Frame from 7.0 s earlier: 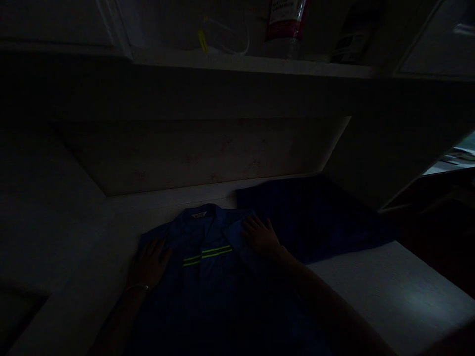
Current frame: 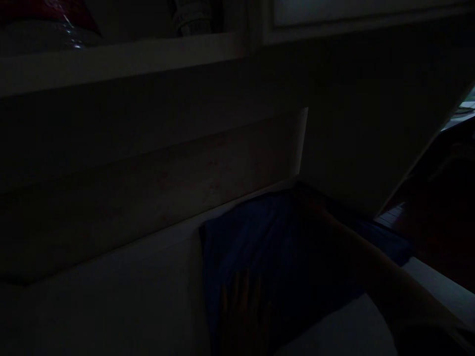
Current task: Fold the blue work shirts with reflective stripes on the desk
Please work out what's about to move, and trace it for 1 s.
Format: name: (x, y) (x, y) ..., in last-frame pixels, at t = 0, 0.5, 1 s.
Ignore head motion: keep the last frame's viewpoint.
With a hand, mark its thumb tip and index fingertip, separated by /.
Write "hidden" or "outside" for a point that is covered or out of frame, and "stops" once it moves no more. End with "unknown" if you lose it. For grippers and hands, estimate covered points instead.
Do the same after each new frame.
left hand: (263, 306)/(260, 281) (255, 235)/(251, 223) (286, 314)/(279, 278)
right hand: (297, 204)/(293, 194) (320, 233)/(313, 222) (301, 271)/(291, 250)

